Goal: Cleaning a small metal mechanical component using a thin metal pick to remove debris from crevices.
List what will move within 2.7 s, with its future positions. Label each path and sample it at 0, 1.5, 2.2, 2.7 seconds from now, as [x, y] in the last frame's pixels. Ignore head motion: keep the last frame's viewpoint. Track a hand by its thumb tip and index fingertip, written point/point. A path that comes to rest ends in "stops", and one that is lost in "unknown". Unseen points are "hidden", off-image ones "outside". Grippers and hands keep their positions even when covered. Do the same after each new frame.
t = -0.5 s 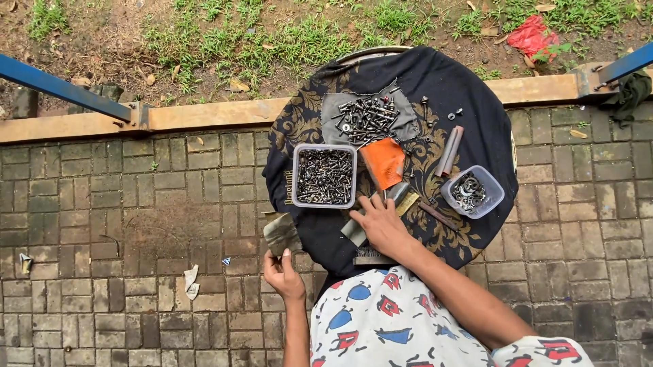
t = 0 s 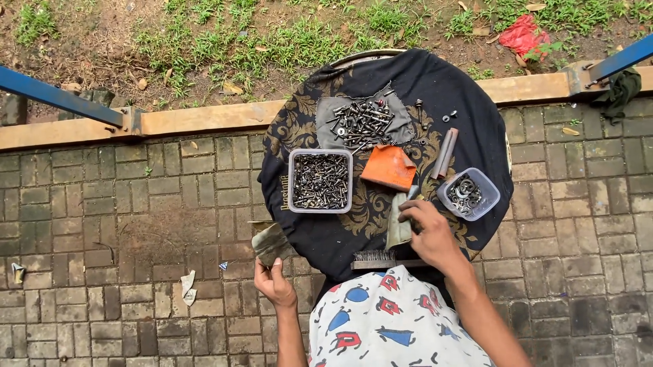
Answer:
dark worn sandpaper piece: [271, 245] [334, 238] stops
light grey sandpaper strip: [399, 222] [362, 225] stops
left hand: [275, 260]/[275, 254] [317, 240]/[316, 247] [302, 229]/[312, 236] [298, 226]/[309, 234]
right hand: [408, 226]/[400, 220] [399, 188]/[403, 173] [421, 101]/[416, 95] [431, 95]/[434, 78]

